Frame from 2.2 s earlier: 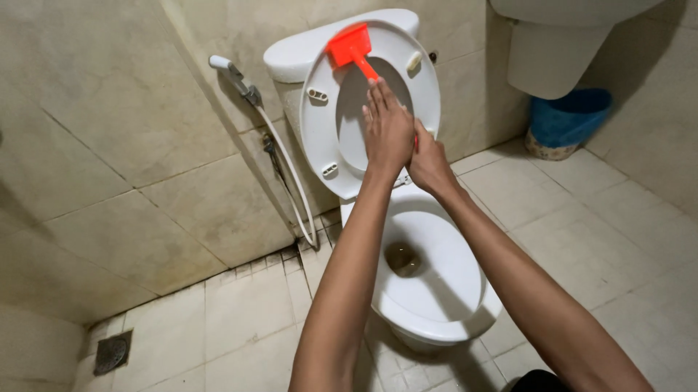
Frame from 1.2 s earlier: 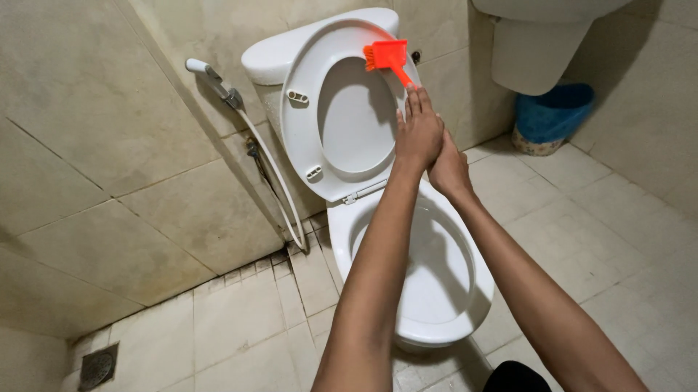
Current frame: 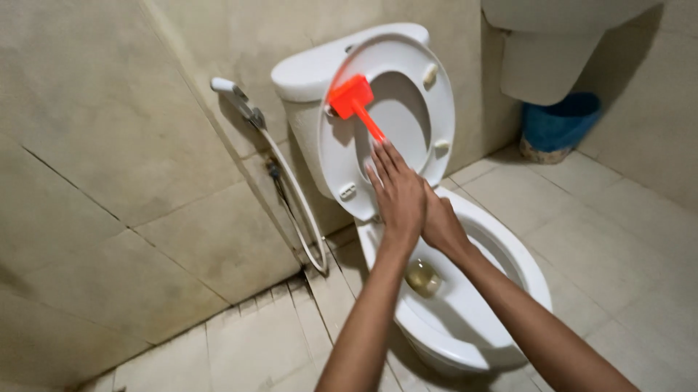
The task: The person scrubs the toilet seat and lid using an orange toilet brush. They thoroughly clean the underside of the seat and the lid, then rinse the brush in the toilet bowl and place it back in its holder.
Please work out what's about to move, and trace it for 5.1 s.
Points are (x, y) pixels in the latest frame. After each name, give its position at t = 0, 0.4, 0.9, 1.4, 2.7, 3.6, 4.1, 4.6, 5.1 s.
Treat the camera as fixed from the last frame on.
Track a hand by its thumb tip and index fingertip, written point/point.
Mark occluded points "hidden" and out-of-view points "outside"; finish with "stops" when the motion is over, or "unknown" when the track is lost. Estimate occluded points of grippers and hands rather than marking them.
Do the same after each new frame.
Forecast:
orange toilet brush: (372, 126) (371, 136) (396, 106) (453, 93) (463, 85) (469, 118) (470, 154) (469, 125) (469, 140)
left hand: (413, 172)/(383, 142) (406, 182)/(379, 151) (439, 146)/(409, 120) (482, 134)/(459, 106) (490, 117)/(464, 91) (492, 151)/(476, 125) (497, 184)/(479, 160) (498, 154)/(476, 130) (499, 169)/(477, 146)
right hand: (410, 203)/(414, 171) (399, 219)/(408, 185) (441, 175)/(445, 158) (479, 167)/(481, 142) (500, 146)/(500, 138) (495, 181)/(495, 157) (495, 212)/(495, 192) (499, 178)/(500, 155) (496, 194)/(497, 176)

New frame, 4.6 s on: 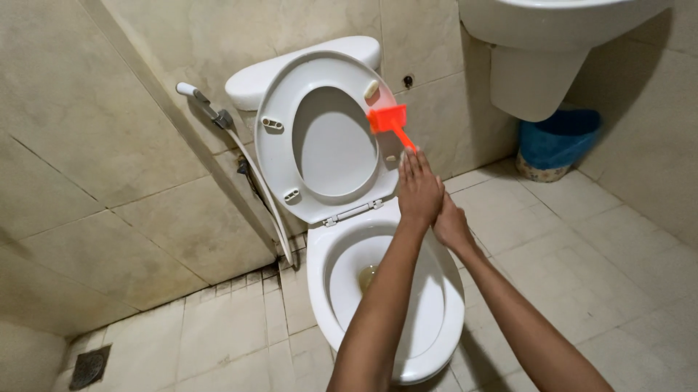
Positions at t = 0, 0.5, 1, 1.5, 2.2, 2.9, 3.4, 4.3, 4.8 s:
orange toilet brush: (408, 144) (409, 160) (409, 159) (403, 161) (346, 171) (323, 173) (325, 169) (332, 194) (303, 137)
left hand: (438, 178)/(416, 150) (440, 194)/(417, 167) (438, 195)/(418, 168) (428, 195)/(408, 166) (380, 207)/(357, 181) (350, 209)/(331, 184) (352, 206)/(333, 180) (354, 230)/(340, 205) (333, 169)/(310, 145)
right hand: (431, 206)/(439, 180) (428, 221)/(436, 202) (429, 222)/(436, 205) (415, 223)/(426, 202) (374, 231)/(378, 225) (341, 241)/(348, 215) (340, 234)/(350, 206) (342, 254)/(350, 243) (331, 188)/(335, 180)

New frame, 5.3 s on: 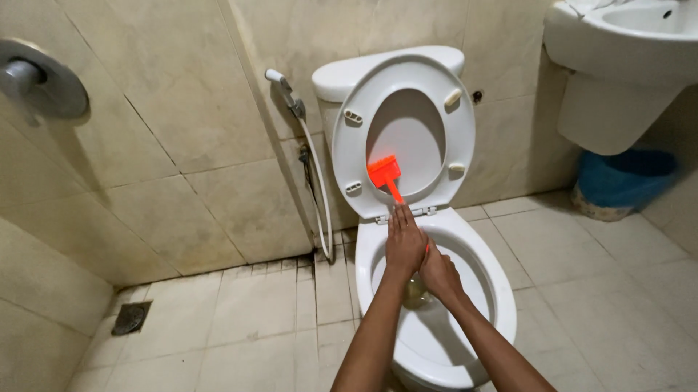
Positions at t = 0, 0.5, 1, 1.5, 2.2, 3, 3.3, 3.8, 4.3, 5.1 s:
orange toilet brush: (396, 195) (407, 194) (410, 150) (416, 200) (431, 213) (483, 235) (479, 224) (455, 231) (465, 222) (444, 228)
left hand: (422, 228)/(401, 203) (434, 226)/(412, 203) (435, 178)/(414, 153) (440, 233)/(422, 208) (458, 246)/(435, 221) (508, 273)/(486, 241) (502, 259)/(487, 229) (468, 266)/(461, 240) (493, 250)/(475, 227) (457, 262)/(451, 235)
right hand: (421, 254)/(425, 235) (436, 245)/(438, 244) (442, 204)/(444, 205) (442, 253)/(442, 255) (460, 270)/(461, 274) (504, 298)/(500, 305) (498, 283)/(498, 281) (456, 294)/(462, 283) (498, 275)/(500, 269) (446, 297)/(443, 298)

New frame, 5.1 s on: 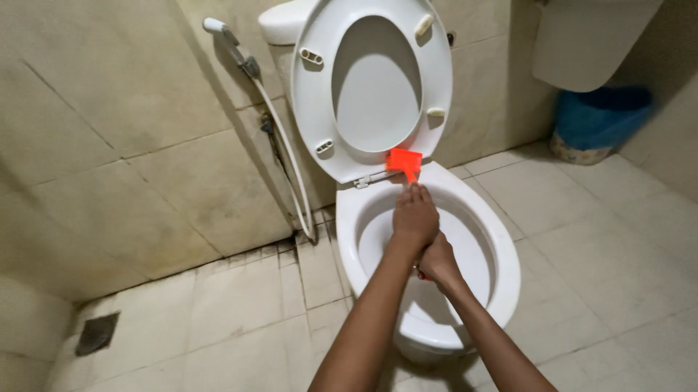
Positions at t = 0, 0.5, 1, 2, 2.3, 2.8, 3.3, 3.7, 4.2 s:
orange toilet brush: (410, 177) (350, 194) (365, 196) (437, 165) (451, 156) (427, 164) (350, 179) (345, 193) (383, 199)
left hand: (427, 211)/(418, 185) (368, 227)/(352, 199) (398, 213)/(371, 196) (473, 187)/(447, 164) (478, 196)/(458, 163) (442, 197)/(432, 169) (370, 208)/(351, 182) (361, 205)/(338, 187) (409, 208)/(377, 193)
right hand: (419, 245)/(417, 247) (361, 258)/(365, 241) (409, 232)/(411, 218) (471, 215)/(471, 217) (461, 215)/(456, 220) (437, 220)/(427, 215) (361, 234)/(365, 229) (362, 239)/(364, 231) (420, 228)/(420, 218)

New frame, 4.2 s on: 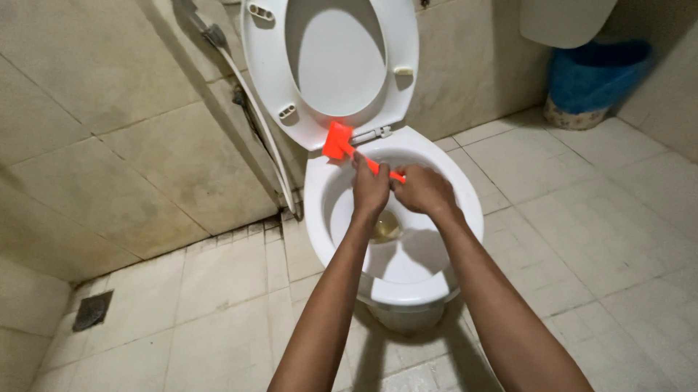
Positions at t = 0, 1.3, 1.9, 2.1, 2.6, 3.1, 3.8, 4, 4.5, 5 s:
orange toilet brush: (356, 156) (368, 140) (319, 157) (334, 150) (403, 122) (423, 110) (382, 133) (343, 142) (302, 151) (326, 149)
left hand: (383, 165)/(352, 152) (385, 167)/(370, 140) (335, 169)/(318, 149) (362, 161)/(337, 145) (436, 136)/(407, 116) (445, 147)/(426, 112) (393, 168)/(389, 132) (355, 175)/(353, 141) (317, 165)/(301, 142) (361, 164)/(333, 155)
right hand: (392, 183)/(393, 175) (373, 183)/(369, 197) (333, 190)/(337, 194) (363, 182)/(371, 185) (430, 154)/(430, 172) (430, 164)/(427, 185) (379, 183)/(371, 190) (335, 187)/(334, 199) (317, 198)/(321, 200) (371, 188)/(374, 189)

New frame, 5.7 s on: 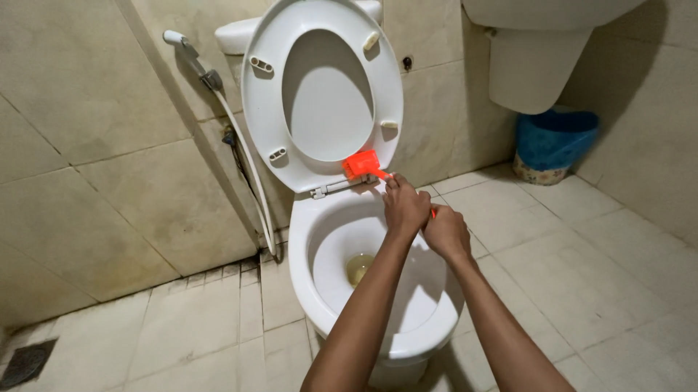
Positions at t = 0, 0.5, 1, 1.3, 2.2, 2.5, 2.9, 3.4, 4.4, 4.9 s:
orange toilet brush: (382, 175) (397, 166) (402, 160) (389, 175) (314, 203) (366, 191) (409, 163) (405, 175) (304, 205) (297, 199)
left hand: (420, 191)/(391, 173) (430, 185)/(402, 164) (430, 190)/(409, 162) (411, 210)/(398, 179) (343, 221)/(320, 198) (395, 204)/(366, 188) (437, 186)/(411, 161) (426, 210)/(410, 174) (314, 221)/(302, 197) (313, 220)/(294, 195)
right hand: (421, 217)/(422, 216) (424, 204)/(426, 215) (418, 216)/(422, 213) (389, 227)/(394, 234) (340, 240)/(346, 242) (400, 221)/(403, 225) (432, 203)/(429, 217) (407, 227)/(407, 237) (298, 251)/(308, 249) (313, 244)/(315, 244)

